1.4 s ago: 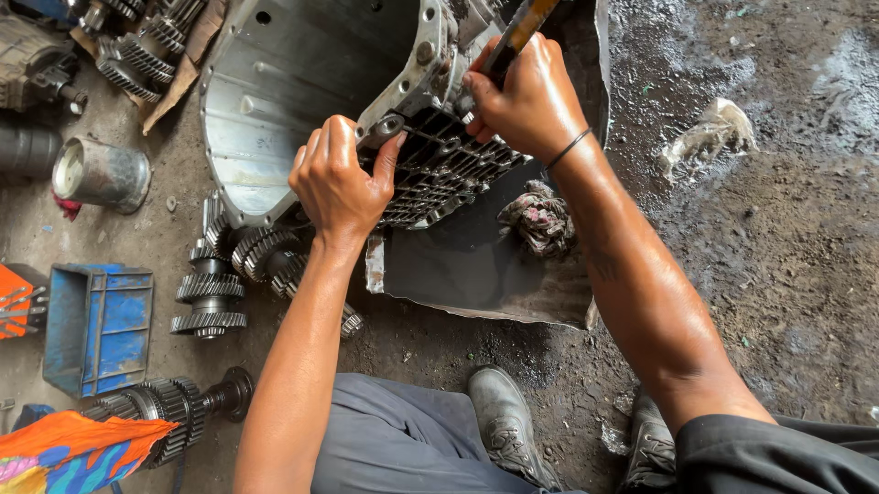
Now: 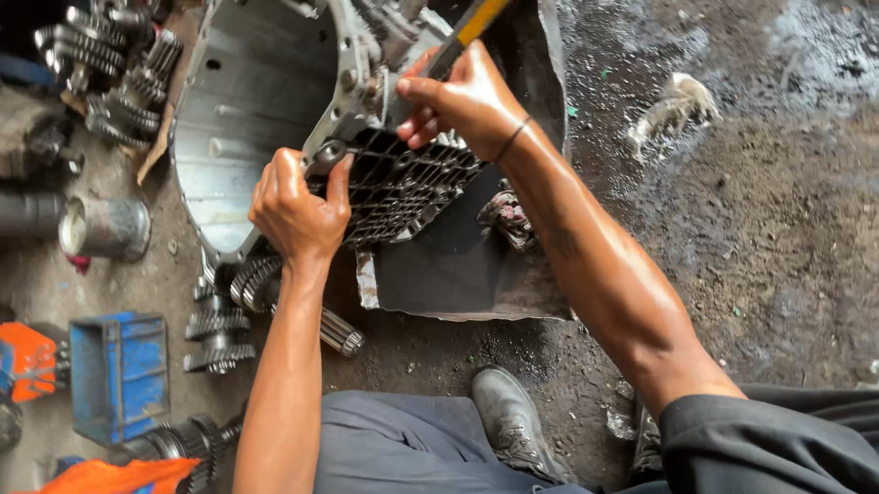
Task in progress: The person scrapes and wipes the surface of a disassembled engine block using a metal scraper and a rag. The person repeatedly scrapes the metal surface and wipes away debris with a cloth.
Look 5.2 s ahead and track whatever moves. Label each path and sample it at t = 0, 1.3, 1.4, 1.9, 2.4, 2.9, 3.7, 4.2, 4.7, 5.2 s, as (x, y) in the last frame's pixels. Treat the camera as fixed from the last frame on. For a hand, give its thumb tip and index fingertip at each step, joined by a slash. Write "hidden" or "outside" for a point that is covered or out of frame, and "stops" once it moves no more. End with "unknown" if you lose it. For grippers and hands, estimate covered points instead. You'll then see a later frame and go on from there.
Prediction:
yellow hacksaw blade scraper: (470, 30) (474, 47) (492, 56) (466, 50) (479, 61) (473, 153) (449, 181) (469, 156) (467, 146) (477, 134)
left hand: (350, 155)/(307, 167) (339, 148)/(291, 164) (338, 148)/(290, 165) (338, 146)/(290, 166) (337, 148)/(290, 164) (334, 141)/(287, 162) stops
right hand: (407, 86)/(413, 85) (406, 86)/(408, 83) (410, 85)/(407, 84) (406, 82)/(412, 82) (409, 84)/(406, 84) (406, 111)/(399, 96) (397, 105)/(398, 101) (399, 95)/(399, 90) (397, 99)/(396, 91) (400, 89)/(399, 78)

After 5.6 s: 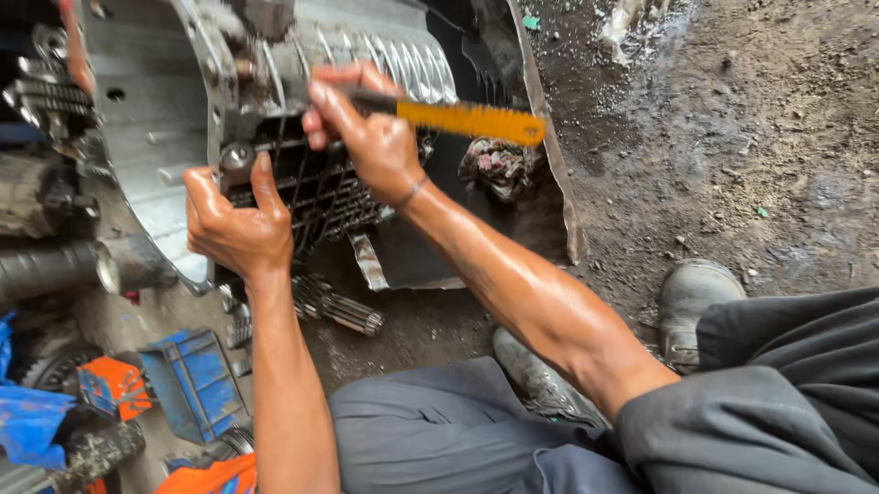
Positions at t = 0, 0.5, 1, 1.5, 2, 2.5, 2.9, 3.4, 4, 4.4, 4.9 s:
yellow hacksaw blade scraper: (419, 113) (420, 97) outside outside outside outside outside outside (425, 10) outside outside
right hand: (319, 87)/(318, 82) (306, 76)/(309, 67) (306, 31)/(311, 23) (291, 34)/(300, 27) (294, 22)/(305, 17) (298, 16)/(309, 14) (307, 13)/(314, 15) (305, 19)/(310, 18) (313, 39)/(307, 27) (312, 32)/(304, 27) (319, 41)/(309, 32)

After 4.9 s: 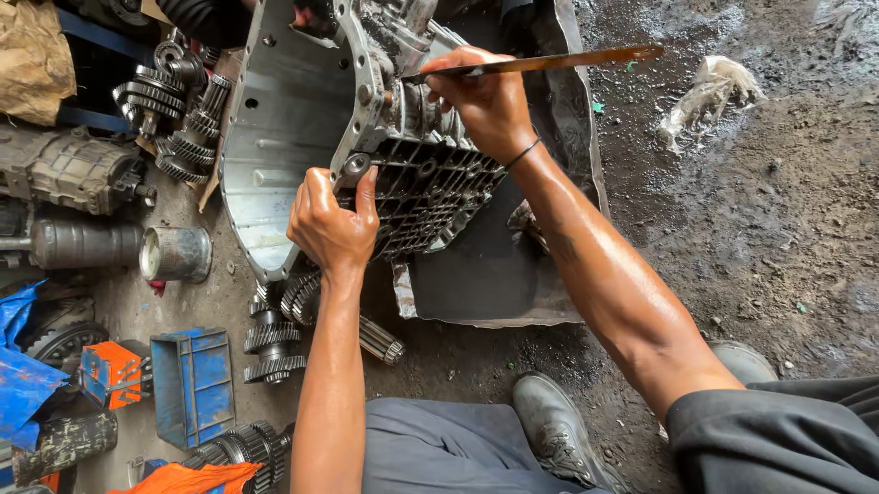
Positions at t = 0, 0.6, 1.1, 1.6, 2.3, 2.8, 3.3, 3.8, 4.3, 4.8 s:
yellow hacksaw blade scraper: (530, 63) (537, 80) (536, 87) (542, 66) (530, 52) (538, 64) (535, 55) (542, 46) (543, 36) (535, 55)
right hand: (432, 81)/(429, 72) (438, 85)/(432, 81) (440, 89)/(432, 80) (453, 76)/(464, 47) (436, 51)/(448, 62) (436, 59)/(442, 58) (430, 57)/(439, 55) (436, 53)/(438, 57) (438, 57)/(443, 58) (429, 68)/(433, 64)

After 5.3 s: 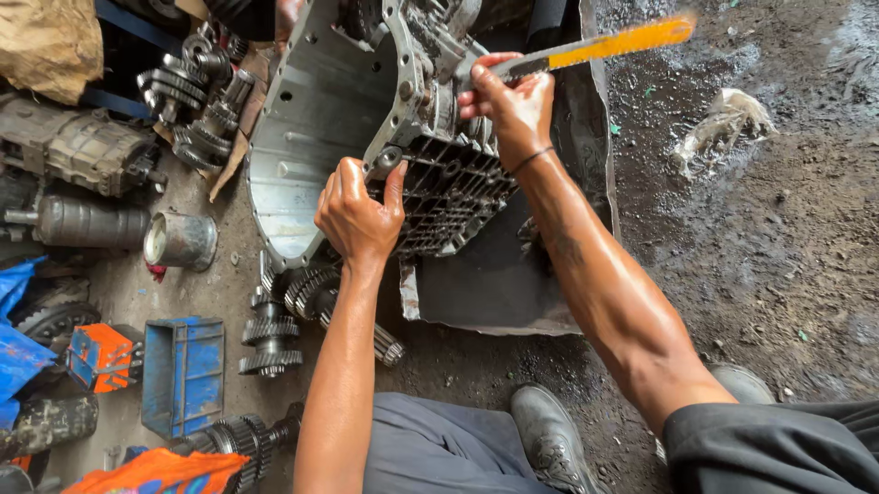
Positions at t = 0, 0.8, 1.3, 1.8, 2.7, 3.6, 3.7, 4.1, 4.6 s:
yellow hacksaw blade scraper: (570, 55) (546, 30) hidden hidden (460, 45) (495, 9) outside (555, 22) (553, 87)
ribbed aluminium gearbox housing: (390, 121) (392, 121) (383, 137) (355, 167) (344, 183) (346, 177) (346, 173) (340, 174) (338, 173)
left hand: (405, 163)/(366, 176) (400, 154)/(358, 172) (406, 161)/(370, 170) (410, 160)/(375, 171) (409, 155)/(368, 150) (409, 153)/(374, 155) (409, 150)/(375, 155) (405, 156)/(370, 160) (404, 155)/(370, 162)
right hand: (471, 68)/(470, 72) (474, 47)/(465, 46) (440, 63)/(454, 50) (442, 62)/(445, 65) (430, 57)/(446, 53) (466, 55)/(478, 49) (492, 38)/(505, 36) (459, 70)/(462, 59) (453, 90)/(463, 82)

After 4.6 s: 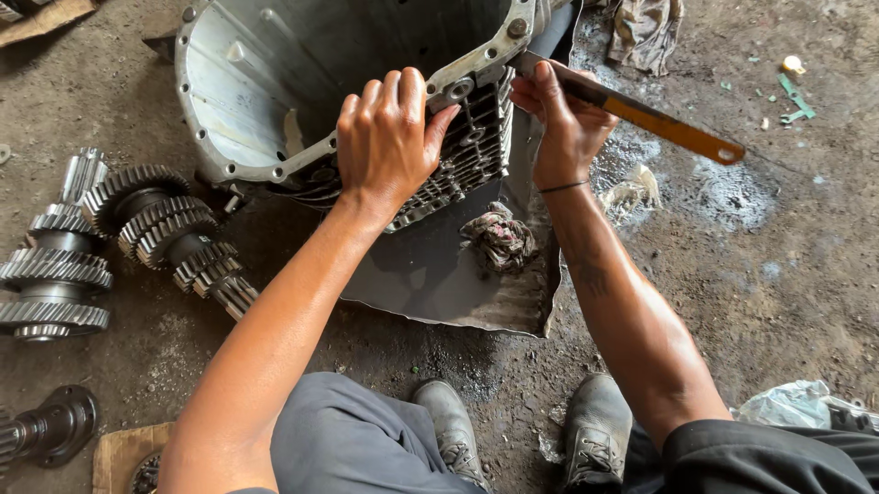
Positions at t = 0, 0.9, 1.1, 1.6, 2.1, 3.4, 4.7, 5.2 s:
yellow hacksaw blade scraper: (632, 111) (632, 124) (630, 114) (612, 127) (597, 137) (586, 157) (586, 144) (599, 136)
ribbed aluminium gearbox housing: (360, 89) (362, 82) (364, 83) (369, 76) (389, 72) (397, 71) (404, 63) (402, 64)
right hand: (540, 71)/(538, 70) (547, 82)/(551, 62) (544, 74)/(547, 56) (533, 78)/(536, 65) (524, 77)/(529, 70) (529, 87)/(534, 76) (531, 94)/(537, 85) (534, 82)/(539, 64)

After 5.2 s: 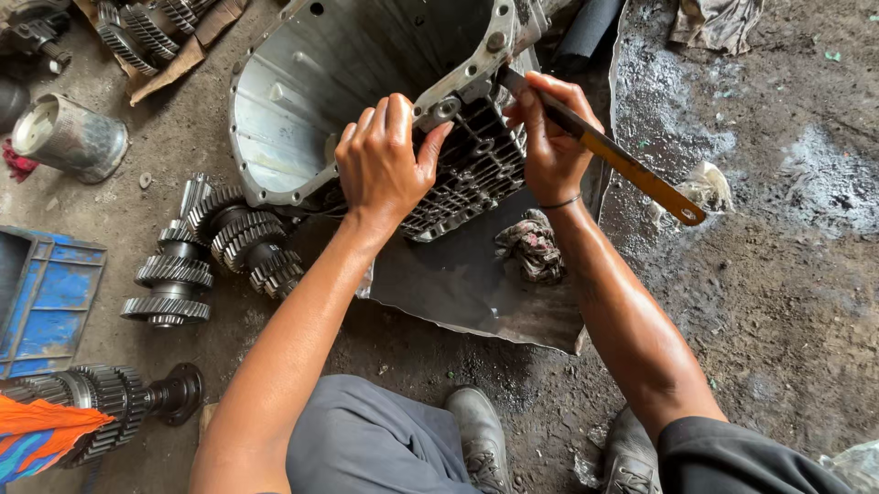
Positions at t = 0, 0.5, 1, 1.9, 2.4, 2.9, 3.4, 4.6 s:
yellow hacksaw blade scraper: (600, 145) (594, 155) (669, 123) (575, 142) (567, 144) (567, 137) (582, 129) (570, 116)
ribbed aluminium gearbox housing: (391, 99) (388, 99) (382, 100) (441, 80) (448, 86) (452, 82) (454, 84) (457, 90)
right hand: (526, 97)/(529, 79) (526, 93)/(526, 85) (571, 92)/(581, 82) (524, 91)/(524, 84) (525, 93)/(525, 86) (528, 84)/(525, 77) (534, 78)/(528, 70) (527, 67)/(516, 60)

